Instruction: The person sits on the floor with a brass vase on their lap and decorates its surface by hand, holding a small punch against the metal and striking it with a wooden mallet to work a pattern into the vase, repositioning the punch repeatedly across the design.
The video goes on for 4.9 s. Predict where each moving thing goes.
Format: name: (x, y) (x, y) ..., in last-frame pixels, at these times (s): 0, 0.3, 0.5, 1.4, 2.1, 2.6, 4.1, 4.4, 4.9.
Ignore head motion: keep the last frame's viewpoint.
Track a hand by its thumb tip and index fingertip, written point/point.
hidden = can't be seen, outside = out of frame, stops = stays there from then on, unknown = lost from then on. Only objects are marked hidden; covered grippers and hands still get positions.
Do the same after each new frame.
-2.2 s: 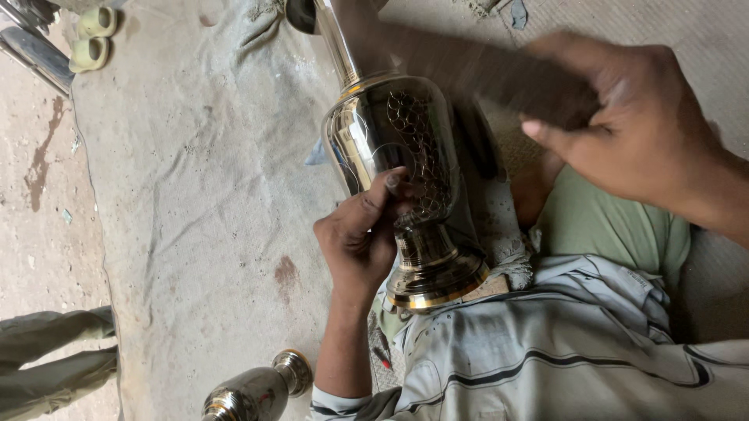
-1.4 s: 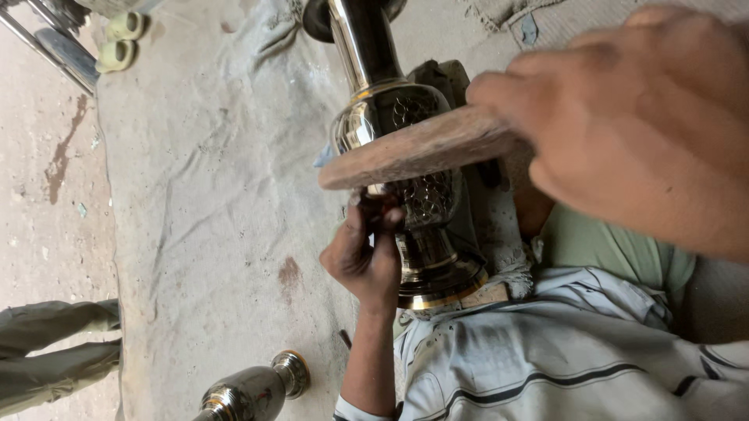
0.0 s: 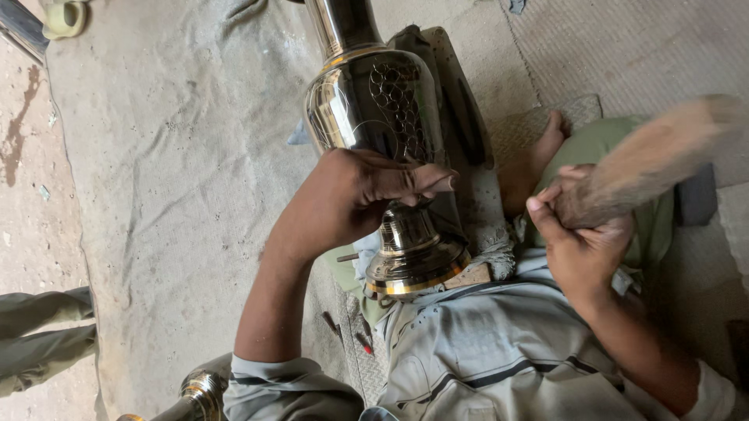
flat wooden mallet stick: (638, 170) (529, 182) (517, 166) (440, 138) outside (567, 179) (605, 184) stops
small metal punch with red band: (435, 187) (430, 190) (405, 193) hidden (301, 189) (294, 183) hidden hidden hidden
left hand: (381, 203)/(441, 173) (392, 205)/(429, 187) (380, 203)/(420, 164) (359, 201)/(333, 193) (328, 197)/(296, 169) (312, 195)/(291, 166) unknown
right hand: (542, 199)/(568, 175) (543, 190)/(542, 168) (545, 160)/(540, 155) (530, 129)/(453, 79) (429, 40)/outside (551, 151)/(536, 146) (584, 162)/(588, 170) stops

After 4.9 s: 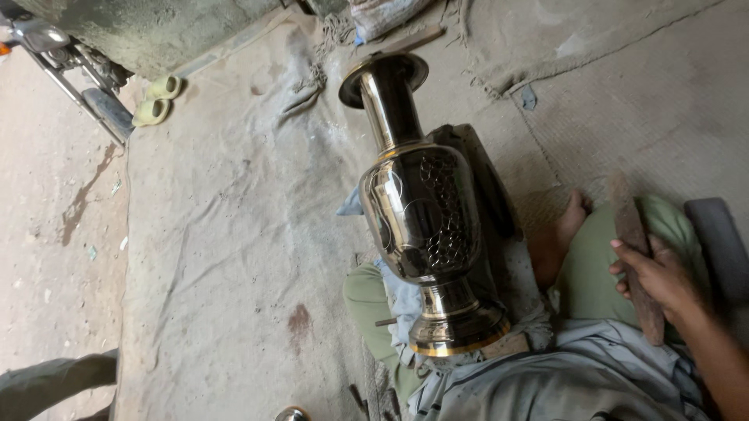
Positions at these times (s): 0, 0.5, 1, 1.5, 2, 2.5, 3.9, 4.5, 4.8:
flat wooden mallet stick: (638, 260) (637, 257) (629, 257) (605, 205) (529, 190) (581, 195) (588, 280) (552, 244) (542, 227)
small metal punch with red band: hidden hidden (381, 253) (421, 240) (430, 243) (465, 247) (489, 277) (428, 249) (451, 255)
right hand: (612, 243)/(618, 246) (611, 239)/(617, 243) (624, 246)/(613, 246) (576, 258)/(604, 214) (565, 218)/(542, 189) (585, 233)/(582, 221) (568, 270)/(582, 272) (566, 277)/(576, 254) (586, 248)/(587, 218)

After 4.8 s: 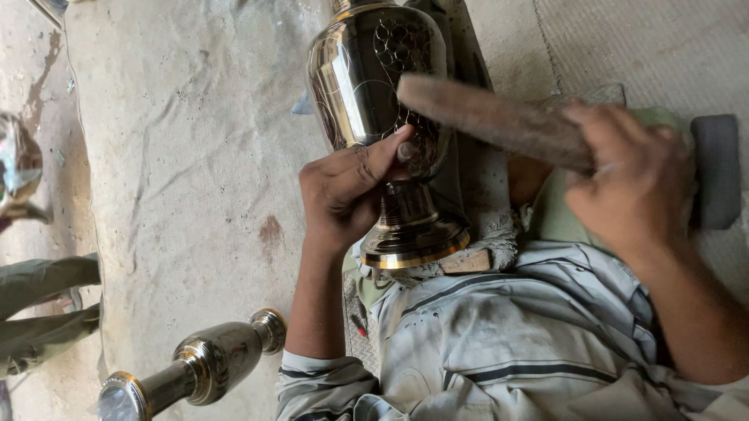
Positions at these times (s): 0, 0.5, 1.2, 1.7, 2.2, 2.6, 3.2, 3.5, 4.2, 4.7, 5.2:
flat wooden mallet stick: (521, 129) (526, 118) (517, 102) (520, 116) (547, 132) (502, 92) (454, 86) (500, 126) (530, 135) (534, 170) (582, 109)
small metal punch with red band: (404, 156) (382, 169) (376, 164) (387, 158) (398, 152) (343, 166) (354, 168) (374, 167) (428, 165) (417, 168) (372, 130)
left hand: (385, 171)/(404, 132) (383, 164)/(391, 146) (375, 162)/(375, 141) (382, 169)/(379, 152) (387, 174)/(391, 146) (367, 169)/(334, 142) (376, 170)/(360, 163) (390, 171)/(380, 153) (394, 181)/(434, 147) (371, 171)/(418, 149) (382, 164)/(371, 114)
right hand: (567, 156)/(576, 116) (586, 120)/(569, 69) (595, 132)/(566, 62) (586, 119)/(550, 57) (555, 174)/(572, 155) (546, 107)/(531, 90) (542, 102)/(488, 62) (592, 121)/(554, 89) (552, 171)/(565, 147) (543, 169)/(550, 158) (534, 177)/(559, 157)

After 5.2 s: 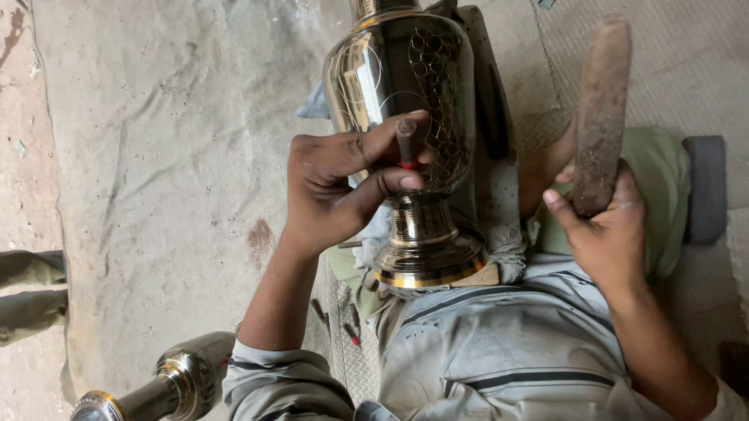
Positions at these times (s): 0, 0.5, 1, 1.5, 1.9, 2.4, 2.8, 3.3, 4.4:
flat wooden mallet stick: (602, 129) (593, 205) (558, 119) outside outside (534, 103) (544, 108) (531, 104) outside
small metal punch with red band: (407, 146) outside (367, 123) (361, 133) (388, 130) (407, 127) (423, 124) (444, 120) (378, 134)
left hand: (415, 181)/(410, 129) (48, 166)/outside (388, 139)/(344, 86) (389, 146)/(340, 100) (387, 152)/(388, 101) (417, 162)/(426, 122) (414, 169)/(418, 125) (390, 160)/(454, 94) (378, 149)/(380, 100)
right hand: (549, 194)/(576, 175) (573, 193)/(596, 170) (562, 174)/(590, 123) (553, 9)/outside (581, 38)/outside (575, 94)/(568, 69) (592, 104)/(573, 59) (566, 140)/(564, 86) (567, 46)/outside

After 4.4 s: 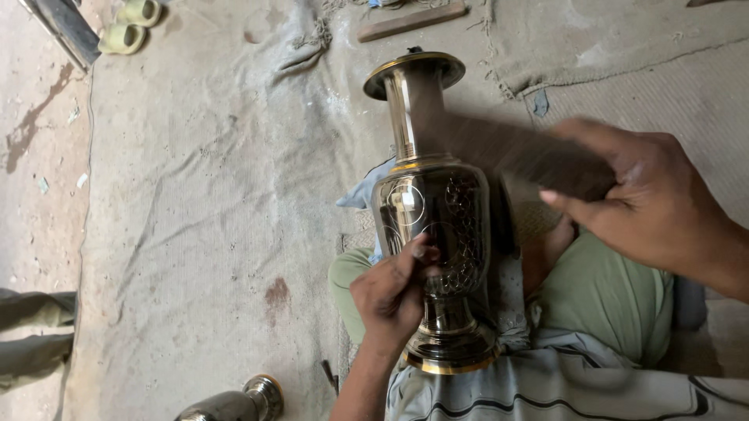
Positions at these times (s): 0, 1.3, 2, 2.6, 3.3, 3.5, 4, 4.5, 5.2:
flat wooden mallet stick: (527, 154) (589, 187) (506, 109) (511, 179) (594, 242) (703, 292) (552, 238) (544, 222) (564, 210)
small metal punch with red band: (423, 254) (463, 246) (419, 238) (411, 237) (482, 250) (489, 273) (474, 245) (456, 238) (371, 240)
left hand: (419, 260)/(428, 233) (419, 261)/(470, 240) (424, 252)/(419, 219) (426, 252)/(418, 218) (439, 267)/(489, 238) (433, 279)/(499, 262) (442, 264)/(487, 232) (441, 253)/(463, 225) (391, 252)/(371, 228)
right hand: (565, 203)/(532, 169) (567, 239)/(573, 217) (554, 187)/(526, 163) (580, 197)/(538, 161) (579, 262)/(581, 240) (590, 274)/(606, 272) (561, 281)/(567, 255) (580, 232)/(570, 213) (597, 239)/(598, 205)

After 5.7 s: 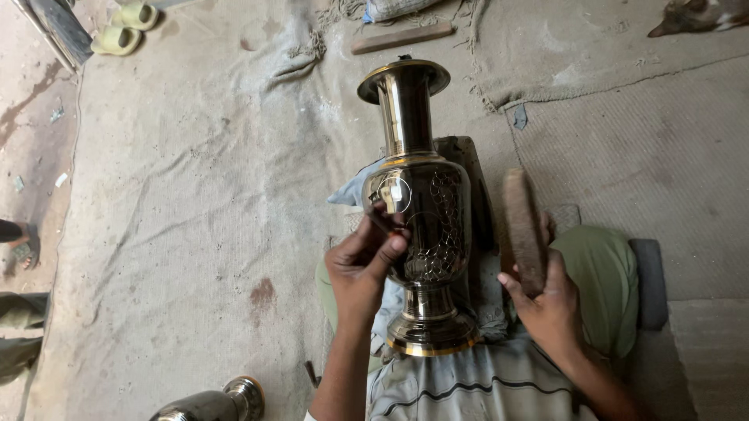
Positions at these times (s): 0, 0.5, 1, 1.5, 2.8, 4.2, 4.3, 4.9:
flat wooden mallet stick: (525, 234) (503, 241) (509, 265) (581, 296) (525, 228) (527, 162) (550, 135) (608, 235)
small metal punch with red band: (385, 222) (430, 256) (447, 268) (464, 280) (361, 215) (426, 206) (449, 204) (472, 229)
left hand: (397, 241)/(381, 210) (427, 268)/(429, 238) (415, 280)/(446, 260) (420, 288)/(459, 275) (375, 228)/(357, 196) (421, 225)/(436, 184) (425, 228)/(452, 185) (432, 244)/(460, 236)
right hand: (503, 275)/(530, 250) (537, 276)/(536, 232) (544, 269)/(541, 249) (544, 283)/(558, 276) (512, 275)/(527, 250) (563, 170)/(530, 145) (561, 184)/(544, 153) (544, 257)/(560, 242)

